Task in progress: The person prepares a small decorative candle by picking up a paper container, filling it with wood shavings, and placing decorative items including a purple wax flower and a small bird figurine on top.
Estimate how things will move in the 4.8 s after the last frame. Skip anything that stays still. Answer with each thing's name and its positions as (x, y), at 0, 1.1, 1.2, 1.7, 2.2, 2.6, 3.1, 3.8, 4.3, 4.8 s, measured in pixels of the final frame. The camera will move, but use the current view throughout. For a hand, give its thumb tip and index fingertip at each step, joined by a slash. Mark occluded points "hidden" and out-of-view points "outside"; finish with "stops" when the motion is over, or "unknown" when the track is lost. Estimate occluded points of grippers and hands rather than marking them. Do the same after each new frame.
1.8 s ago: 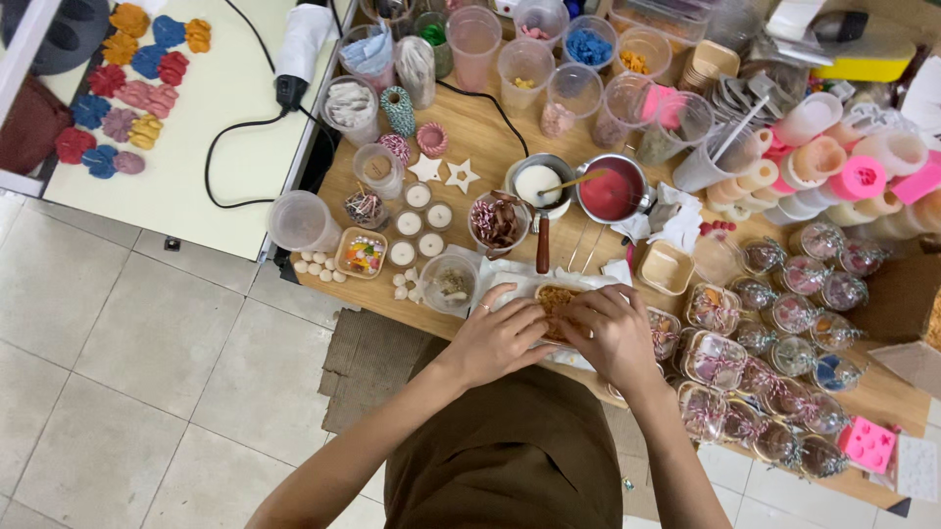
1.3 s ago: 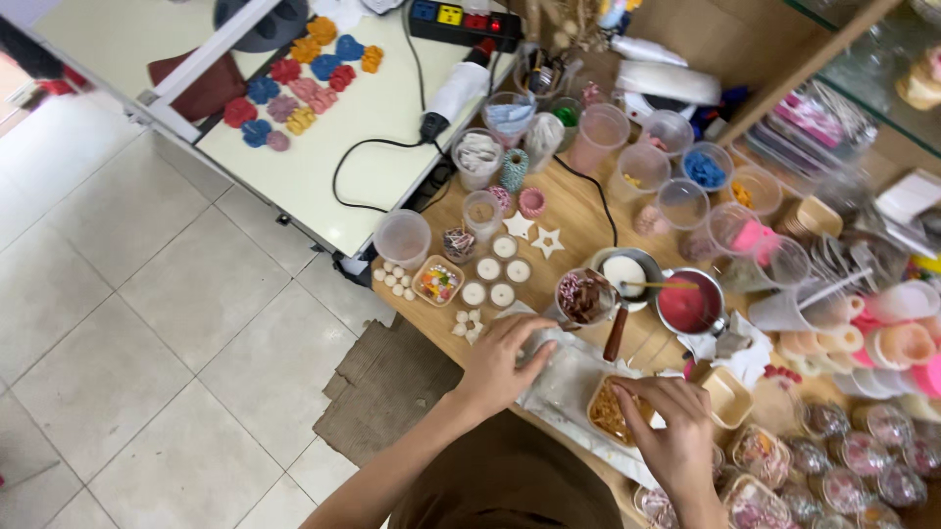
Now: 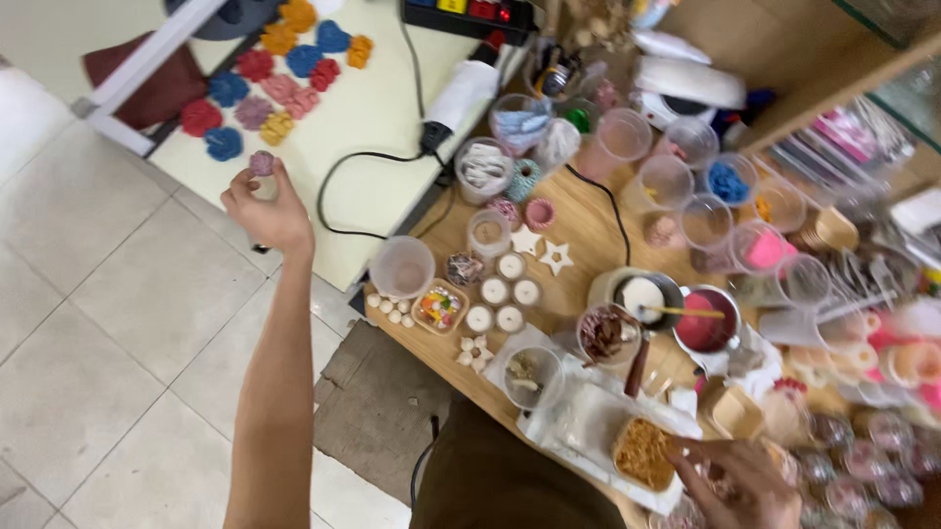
purple wax flower: (262, 163) (640, 459) stops
small pale dried flower sprig: hidden hidden hidden hidden hidden hidden hidden (597, 442) (691, 502) (701, 486)
left hand: (280, 166)/(260, 177) (646, 489)/(660, 455) (644, 489)/(659, 455) (633, 468)/(639, 432) (489, 407)/(492, 396) (482, 412)/(483, 399) (479, 410)/(482, 398) (588, 452)/(590, 442) (673, 507)/(674, 494) (680, 492)/(681, 468)
right hand: (678, 461)/(685, 441) outside/(797, 525) outside/(794, 523) outside/(766, 515) (543, 398)/(543, 401) (517, 364)/(517, 360) (517, 372)/(518, 360) (595, 463)/(593, 445) (699, 528)/(702, 500) (721, 516)/(719, 483)

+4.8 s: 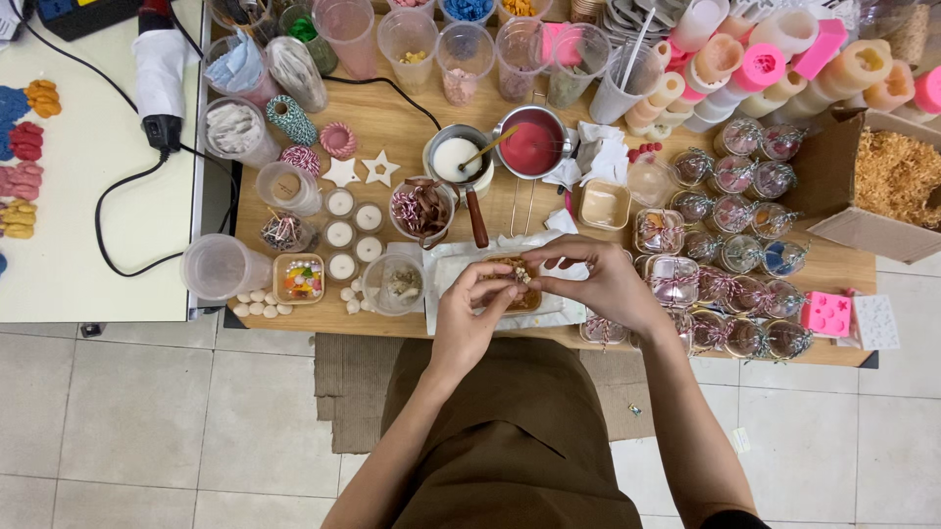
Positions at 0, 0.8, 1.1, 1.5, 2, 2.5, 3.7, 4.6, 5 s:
small white oblong decoration: hidden hidden hidden hidden hidden hidden (380, 282) (388, 281) (397, 291)
left hand: (513, 291)/(509, 271) (471, 282)/(465, 264) (452, 290)/(445, 277) (447, 294)/(439, 279) (355, 298)/(346, 286) (406, 286)/(413, 285) (375, 284)/(375, 274) (372, 284)/(372, 269) (382, 293)/(379, 273)
right hand: (538, 288)/(529, 263) (546, 262)/(541, 250) (537, 275)/(531, 262) (532, 283)/(531, 266) (534, 278)/(534, 260) (530, 278)/(530, 254) (395, 304)/(395, 276) (404, 278)/(397, 265) (451, 255)/(445, 237)

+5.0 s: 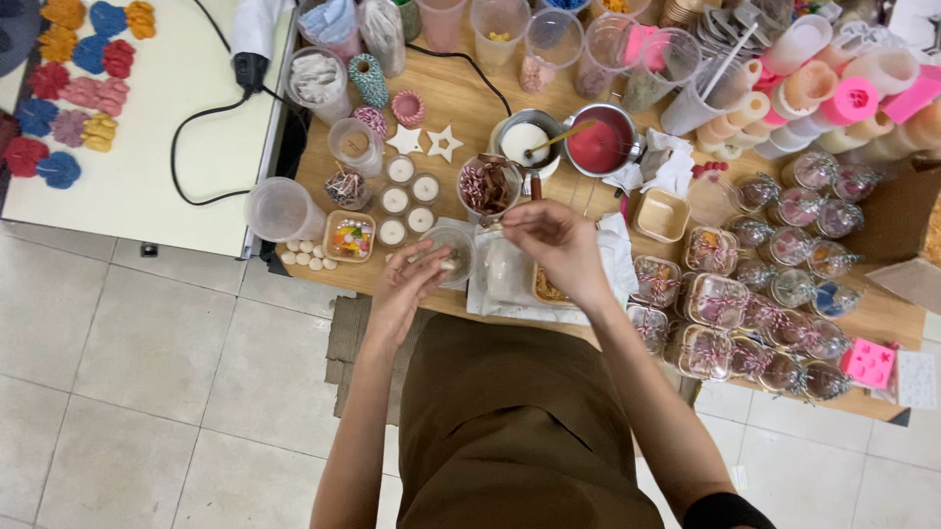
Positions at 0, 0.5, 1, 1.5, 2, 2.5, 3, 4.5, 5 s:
small white oblong decoration: (447, 264) (458, 273) (460, 273) (467, 275) (495, 271) (520, 269) (547, 266) stops
left hand: (433, 264)/(431, 244) (444, 271)/(442, 254) (448, 270)/(444, 252) (457, 272)/(453, 253) (486, 268)/(483, 250) (538, 263)/(542, 251) (468, 267)/(470, 256) (448, 255)/(450, 254) (461, 250)/(458, 252)
right hand: (514, 235)/(511, 216) (612, 268)/(611, 244) (593, 261)/(594, 237) (595, 262)/(584, 244) (584, 260)/(582, 241) (561, 271)/(554, 258) (565, 262)/(559, 253) (582, 258)/(580, 245) (582, 259)/(580, 247)

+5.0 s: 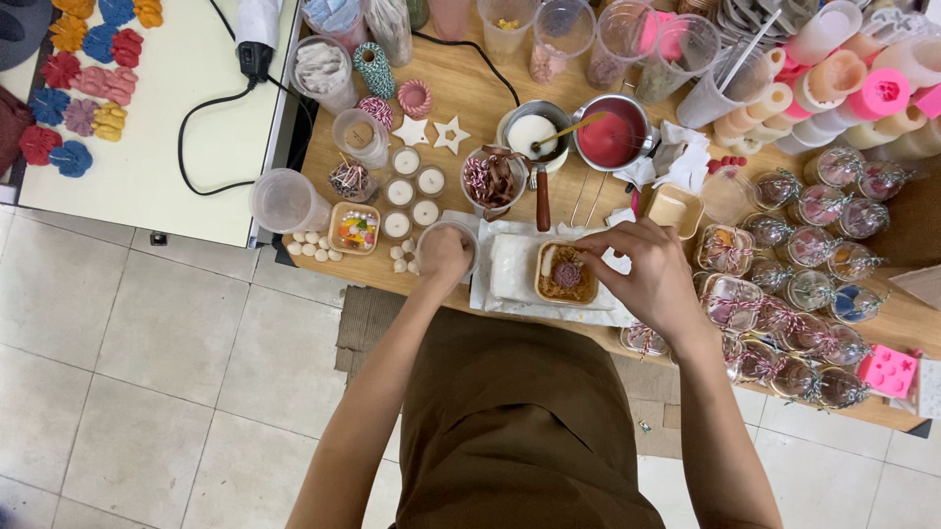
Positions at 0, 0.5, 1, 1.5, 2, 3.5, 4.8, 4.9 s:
small green dried sprig: hidden (448, 243) (472, 251) (609, 262) (580, 260) (582, 268) stops
left hand: (468, 244)/(465, 246) (445, 242)/(444, 243) (461, 266)/(469, 253) (485, 290)/(495, 281) (493, 288)/(492, 271) (516, 296)/(514, 281) (550, 319)/(547, 292) (548, 319)/(545, 292)
right hand: (586, 259)/(585, 247) (571, 263)/(567, 247) (487, 261)/(482, 240) (621, 271)/(622, 255) (597, 270)/(594, 248) (596, 282)/(599, 260) (596, 282)/(609, 273) (596, 282)/(607, 276)

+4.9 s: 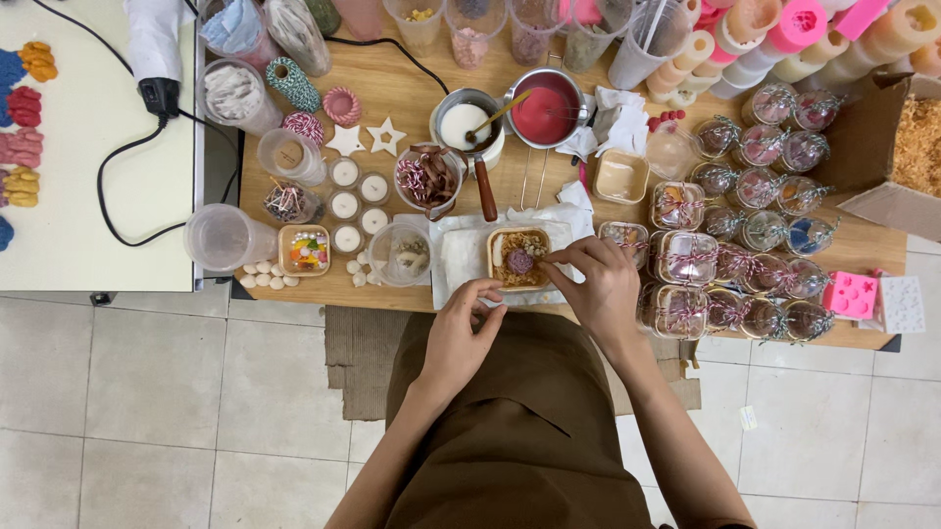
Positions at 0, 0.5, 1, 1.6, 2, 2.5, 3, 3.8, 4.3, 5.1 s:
small brown bird figurine: hidden hidden hidden hidden hidden hidden (507, 252) (515, 266) (513, 264) (509, 273)
left hand: (504, 310)/(498, 284) (447, 288)/(440, 266) (286, 153)/(283, 149) (298, 155)/(286, 149) (301, 162)/(280, 148) (293, 154)/(273, 138) (506, 256)/(496, 212) (480, 274)/(488, 249) (469, 280)/(489, 256) (481, 277)/(493, 251)
right hand: (546, 266)/(556, 258) (547, 258)/(554, 251) (538, 235)/(546, 227) (551, 222)/(557, 214) (553, 225)/(559, 214) (556, 225)/(562, 215) (520, 260)/(520, 241) (535, 269)/(542, 256) (516, 277)/(523, 268) (543, 246)/(564, 247)

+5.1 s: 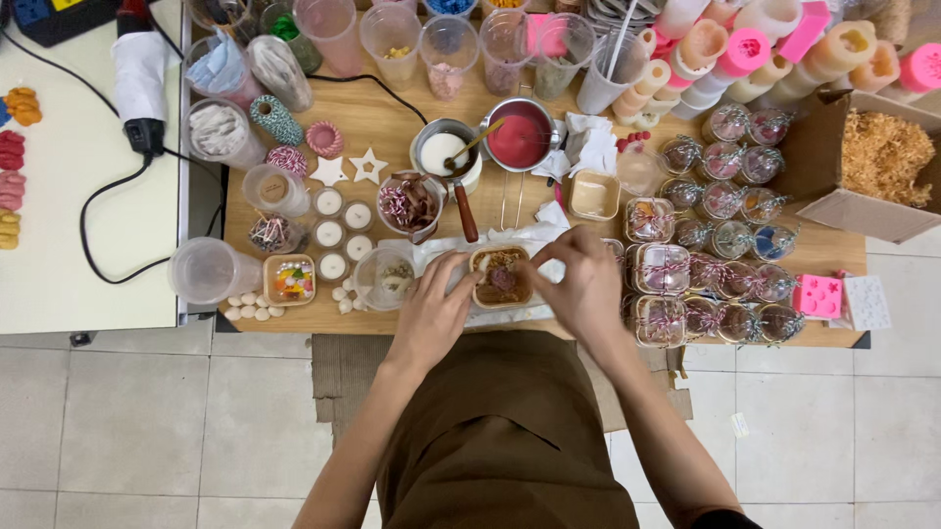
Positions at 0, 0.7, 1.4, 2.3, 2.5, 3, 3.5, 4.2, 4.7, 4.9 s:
clear square plastic lid: (640, 172) (636, 173) (658, 155) (514, 299) (517, 295) (494, 290) (498, 286) (490, 287) (476, 286) (476, 286)
left hand: (466, 298)/(477, 272) (473, 288)/(478, 267) (468, 283)/(458, 252) (511, 343)/(489, 252) (503, 329)/(467, 250) (459, 296)/(459, 282) (469, 304)/(471, 289) (467, 313)/(455, 284) (430, 315)/(423, 291) (416, 308)/(410, 286)
right hand: (524, 264)/(544, 264) (631, 185)/(636, 185) (682, 164)/(678, 163) (523, 345)/(515, 260) (530, 337)/(524, 259) (503, 327)/(495, 256) (503, 326)/(495, 256) (475, 277)/(477, 220) (368, 216)/(376, 201) (367, 214)/(373, 204)

